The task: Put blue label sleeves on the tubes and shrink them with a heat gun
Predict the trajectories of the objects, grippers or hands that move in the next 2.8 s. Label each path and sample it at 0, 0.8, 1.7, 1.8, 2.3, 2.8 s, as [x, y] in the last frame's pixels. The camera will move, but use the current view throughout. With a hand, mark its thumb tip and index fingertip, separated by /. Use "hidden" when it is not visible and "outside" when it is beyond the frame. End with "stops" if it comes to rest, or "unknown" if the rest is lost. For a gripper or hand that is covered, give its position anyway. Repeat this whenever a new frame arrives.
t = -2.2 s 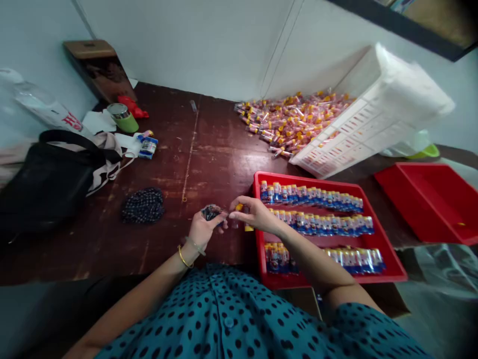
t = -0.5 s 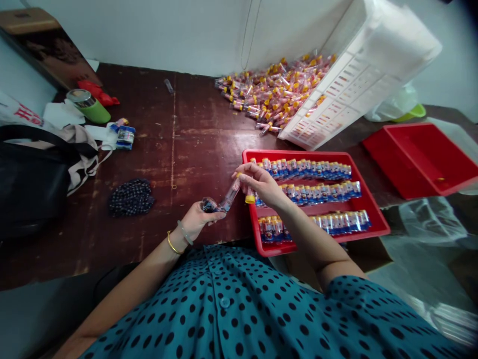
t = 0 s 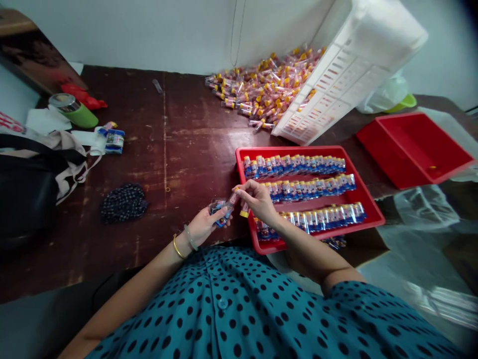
stack of blue label sleeves: [217, 208] [225, 210] [221, 208] [223, 210] [225, 196] [223, 200]
clear tube with yellow cap: [232, 202] [241, 213] [381, 206] [374, 204] [368, 209] [368, 209]
clear tube with yellow cap: [246, 207] [251, 229] [389, 214] [384, 212] [245, 197] [243, 192]
left hand: [229, 209]/[231, 210] [239, 215]/[238, 211] [230, 207]/[230, 208] [235, 209]/[232, 209] [242, 194]/[238, 194] [238, 200]/[236, 201]
right hand: [237, 191]/[241, 195] [240, 216]/[241, 207] [373, 202]/[387, 197] [373, 195]/[386, 196] [248, 206]/[245, 191] [241, 190]/[236, 190]

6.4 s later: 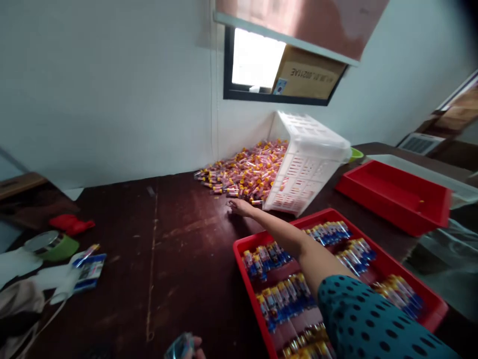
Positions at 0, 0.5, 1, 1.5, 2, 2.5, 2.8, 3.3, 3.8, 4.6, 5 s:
clear tube with yellow cap: [230, 206] [228, 316] outside [239, 355] [254, 349] outside [253, 319] outside [252, 353] outside outside
clear tube with yellow cap: hidden [246, 301] [242, 349] [250, 344] [275, 315] [262, 352] [277, 304] [262, 353] [277, 316] [270, 334] outside
right hand: [233, 208]/[230, 207] [234, 317]/[235, 319] outside outside [263, 337]/[255, 312] outside [256, 312]/[253, 300] outside [255, 331]/[253, 322] outside/[248, 337] outside

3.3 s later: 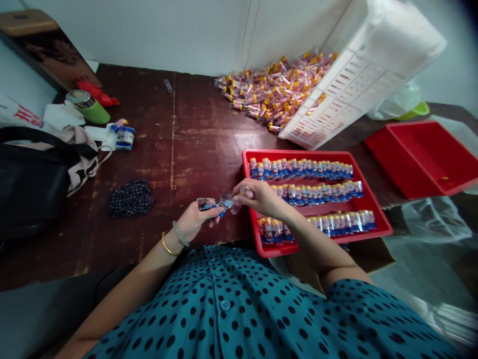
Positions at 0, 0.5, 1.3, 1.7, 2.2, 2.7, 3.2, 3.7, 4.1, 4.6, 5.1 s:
stack of blue label sleeves: [208, 204] [205, 204] [212, 207] [216, 207] [221, 207] [235, 207] [231, 215] [229, 215] [239, 212] [231, 199] [218, 208]
clear tube with yellow cap: [237, 205] [243, 190] [237, 198] [228, 212] [232, 214] [269, 197] [380, 210] hidden hidden hidden hidden
clear tube with yellow cap: [249, 192] [267, 176] [259, 180] [249, 204] [256, 211] [288, 193] hidden hidden hidden [264, 198] [252, 188]
left hand: [226, 209]/[220, 213] [224, 209]/[218, 209] [231, 215]/[225, 215] [232, 208]/[233, 205] [236, 211]/[235, 206] [250, 206]/[247, 205] [242, 218]/[241, 215] [241, 218]/[239, 216] [251, 212]/[249, 211] [251, 203]/[241, 203] [235, 211]/[230, 216]
right hand: [236, 198]/[237, 198] [248, 178]/[247, 179] [243, 186]/[242, 182] [234, 207]/[236, 205] [238, 215]/[236, 209] [280, 189]/[271, 185] [383, 203]/[382, 205] [347, 179]/[349, 182] [337, 180]/[341, 183] [259, 199]/[263, 201] [258, 188]/[254, 182]

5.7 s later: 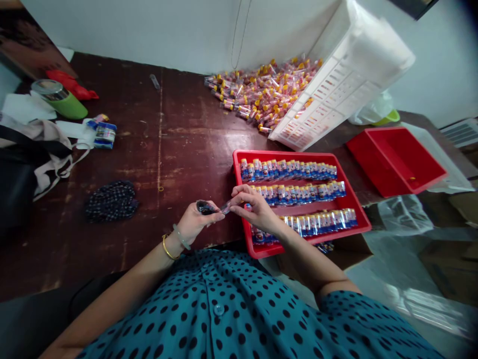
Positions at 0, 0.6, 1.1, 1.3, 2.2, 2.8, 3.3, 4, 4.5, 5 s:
stack of blue label sleeves: [205, 207] [211, 211] [218, 214] [219, 214] [209, 215] [197, 207] [181, 200] [156, 190] [168, 195] [183, 208]
clear tube with yellow cap: [236, 205] [239, 204] [230, 220] [231, 221] [284, 186] hidden hidden hidden hidden hidden
clear tube with yellow cap: hidden hidden hidden hidden hidden hidden hidden [236, 121] [190, 193] [220, 179]
left hand: [226, 215]/[219, 218] [231, 218]/[227, 217] [233, 215]/[235, 215] [236, 215]/[237, 215] [220, 209]/[222, 214] [206, 202]/[210, 203] unknown
right hand: [233, 210]/[231, 206] [245, 201]/[241, 190] [233, 223]/[236, 212] [234, 223]/[235, 213] [281, 180]/[283, 170] [242, 141]/[239, 139] [255, 123]/[254, 120] [230, 121]/[233, 121] [190, 189]/[194, 189] [227, 175]/[222, 171]

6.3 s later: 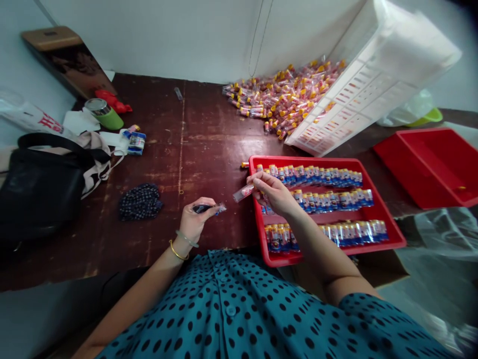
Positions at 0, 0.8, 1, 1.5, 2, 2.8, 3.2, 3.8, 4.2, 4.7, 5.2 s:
stack of blue label sleeves: [202, 208] [218, 212] [222, 213] [228, 212] [236, 214] [238, 206] [239, 213] [235, 213] [238, 216] [247, 214] [250, 214]
clear tube with yellow cap: [244, 191] [235, 208] [234, 220] [240, 220] [278, 199] hidden hidden hidden hidden hidden hidden
clear tube with yellow cap: [258, 194] [254, 197] [254, 217] [260, 219] [262, 214] [264, 207] [272, 205] [265, 200] [262, 207] [260, 222] [262, 222]
left hand: [221, 208]/[216, 207] [232, 213]/[232, 208] [237, 216]/[236, 211] [244, 215]/[242, 209] [248, 210]/[247, 212] [257, 212]/[249, 208] [253, 215]/[248, 218] [254, 221]/[247, 221] [256, 221]/[250, 222] [263, 219]/[262, 217] [267, 217]/[263, 214]
right hand: [254, 180]/[250, 184] [239, 197]/[245, 195] [237, 220]/[240, 212] [244, 222]/[244, 215] [284, 193]/[282, 193] [254, 208]/[255, 212] [273, 198]/[272, 190] [273, 188]/[273, 184] [268, 199]/[273, 191] [261, 223]/[265, 217] [264, 222]/[267, 217]

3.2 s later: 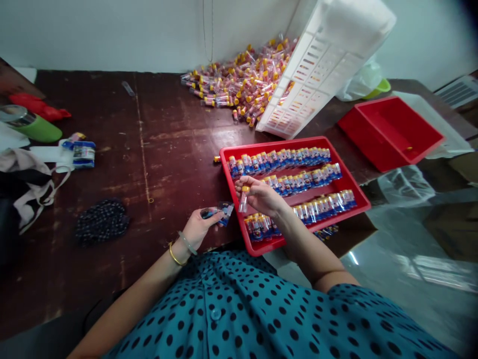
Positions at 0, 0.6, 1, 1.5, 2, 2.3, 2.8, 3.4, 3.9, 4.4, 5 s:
stack of blue label sleeves: [211, 213] [207, 215] [212, 217] [217, 214] [221, 213] [227, 212] [217, 211] [166, 208] [178, 215] [176, 220] [190, 217]
clear tube with yellow cap: [243, 198] [234, 196] [233, 203] [232, 219] [234, 219] [255, 198] [276, 161] hidden hidden hidden hidden
clear tube with yellow cap: [217, 160] [217, 160] [217, 160] [217, 160] [217, 160] [217, 160] [217, 160] [194, 154] [200, 197] [213, 190] [206, 206]
left hand: [226, 213]/[223, 217] [227, 219]/[221, 220] [230, 219]/[225, 220] [234, 216]/[235, 213] [238, 213]/[236, 210] [239, 208]/[238, 203] [228, 211]/[230, 208] [176, 201]/[177, 202] [193, 211]/[192, 215] [197, 223]/[189, 222] [205, 217]/[205, 215]
right hand: [243, 192]/[242, 183] [239, 182]/[240, 178] [235, 195]/[241, 184] [232, 221]/[237, 213] [236, 218]/[239, 213] [264, 192]/[265, 185] [271, 160]/[271, 155] [197, 162]/[193, 160] [191, 204]/[197, 206] [217, 181]/[216, 177] [207, 200]/[210, 196]

